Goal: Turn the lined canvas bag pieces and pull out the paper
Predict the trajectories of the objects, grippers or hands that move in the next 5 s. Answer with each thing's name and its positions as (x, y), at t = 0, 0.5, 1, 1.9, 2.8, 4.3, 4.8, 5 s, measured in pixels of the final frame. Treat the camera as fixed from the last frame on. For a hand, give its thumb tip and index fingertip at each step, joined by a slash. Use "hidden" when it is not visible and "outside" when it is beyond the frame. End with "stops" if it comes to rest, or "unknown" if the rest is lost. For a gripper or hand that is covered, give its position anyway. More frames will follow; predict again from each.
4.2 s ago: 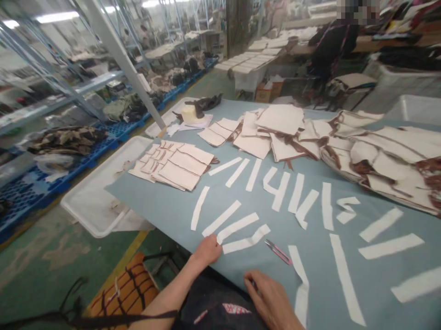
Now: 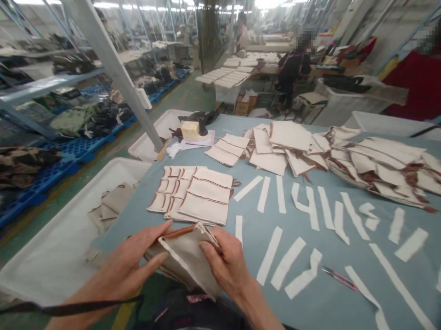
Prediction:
cream canvas bag piece with brown lining: (189, 258) (154, 271) (146, 274) (149, 271) (153, 272) hidden hidden hidden
left hand: (163, 250)/(172, 224) (151, 242)/(156, 230) (148, 250)/(152, 249) (150, 265)/(160, 271) (157, 264)/(157, 276) unknown
right hand: (203, 241)/(199, 249) (159, 257)/(163, 256) (152, 261)/(160, 259) (156, 263)/(163, 271) (160, 262)/(163, 272) (250, 191)/(254, 194) (254, 177)/(259, 177) (249, 172)/(253, 173)

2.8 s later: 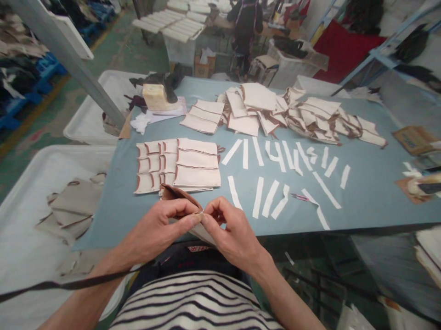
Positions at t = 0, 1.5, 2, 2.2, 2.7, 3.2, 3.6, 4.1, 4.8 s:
cream canvas bag piece with brown lining: (196, 223) hidden hidden hidden (197, 170) (184, 211) (182, 235) (185, 242) (177, 231)
white paper strip: (232, 152) (232, 152) (230, 156) (229, 153) (217, 147) (201, 181) (197, 205) (200, 212) (193, 220)
right hand: (200, 214)/(205, 221) (236, 153)/(239, 155) (234, 142)/(239, 142) (230, 137)/(233, 137) (225, 144)/(220, 144) (213, 182)/(204, 182) (205, 208)/(198, 200) (186, 207)/(197, 211) (191, 211)/(196, 222)

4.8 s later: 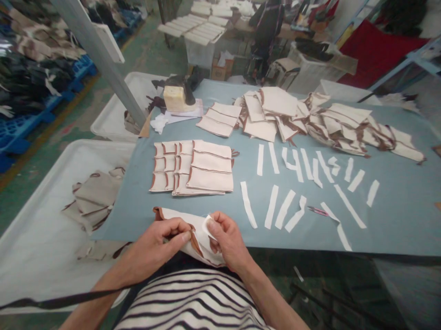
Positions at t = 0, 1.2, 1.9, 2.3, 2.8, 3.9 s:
cream canvas bag piece with brown lining: (193, 237) (202, 227) (208, 231) (218, 238) (235, 260) (218, 305)
white paper strip: (209, 226) (223, 217) (229, 237) (240, 262) (258, 289) outside
left hand: (191, 232)/(190, 244) (209, 210)/(211, 221) (220, 222)/(220, 225) (228, 237)/(226, 244) (236, 240)/(238, 244) unknown
right hand: (209, 219)/(212, 229) (213, 211)/(219, 219) (221, 220)/(226, 228) (230, 225)/(238, 239) (244, 240)/(233, 214) (218, 268)/(218, 271)

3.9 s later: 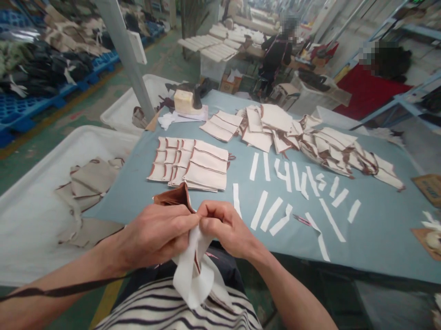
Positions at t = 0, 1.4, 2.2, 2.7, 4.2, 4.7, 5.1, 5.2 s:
cream canvas bag piece with brown lining: (196, 252) (198, 236) (195, 246) (201, 240) (212, 256) (220, 257) (219, 253) (219, 252)
white paper strip: (191, 275) (172, 245) (227, 281) (238, 225) hidden (259, 260) (258, 255) (259, 254)
right hand: (201, 226)/(201, 230) (223, 236)/(219, 243) (227, 215)/(238, 237) (219, 196)/(218, 200) (206, 216)/(206, 219) (218, 221)/(219, 223) (214, 212)/(213, 213) (216, 215)/(215, 216)

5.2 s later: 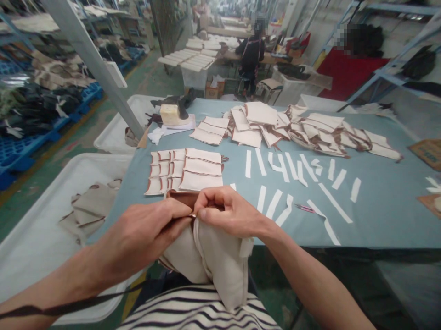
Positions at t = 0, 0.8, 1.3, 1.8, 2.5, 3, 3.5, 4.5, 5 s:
cream canvas bag piece with brown lining: (207, 252) (213, 238) (209, 233) (200, 237) (203, 236) (213, 240) (221, 234) (192, 174) (187, 191)
white paper strip: (245, 247) (249, 234) hidden hidden (245, 233) hidden hidden hidden hidden
left hand: (184, 217)/(190, 219) (193, 202)/(199, 212) (190, 201)/(193, 214) (177, 195)/(177, 205) unknown
right hand: (199, 217)/(201, 218) (211, 203)/(208, 204) (205, 194)/(202, 202) (192, 197)/(190, 199) (200, 209)/(201, 209) (212, 210)/(210, 216) (214, 211)/(221, 211) (209, 158)/(213, 161) (211, 172)/(214, 180)

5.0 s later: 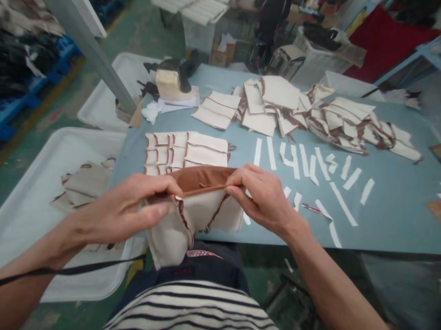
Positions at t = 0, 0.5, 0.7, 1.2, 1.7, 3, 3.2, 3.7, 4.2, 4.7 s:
cream canvas bag piece with brown lining: (194, 211) (188, 223) (190, 229) (184, 257) (174, 250) (212, 242) (217, 242) (215, 241) (205, 257) (191, 242)
left hand: (170, 199)/(177, 208) (192, 209)/(185, 215) (194, 209)/(196, 219) (187, 214)/(187, 233) (177, 210)/(178, 224) (200, 210)/(191, 219) (196, 207)/(220, 213) (214, 212)/(209, 227) (213, 215)/(216, 233) (173, 175)/(187, 196)
right hand: (228, 183)/(231, 193) (227, 181)/(227, 190) (228, 183)/(228, 192) (202, 215)/(202, 220) (199, 207)/(197, 218) (224, 211)/(221, 216) (231, 213)/(225, 216) (232, 217)/(229, 225) (213, 215)/(237, 220) (238, 191)/(244, 212)

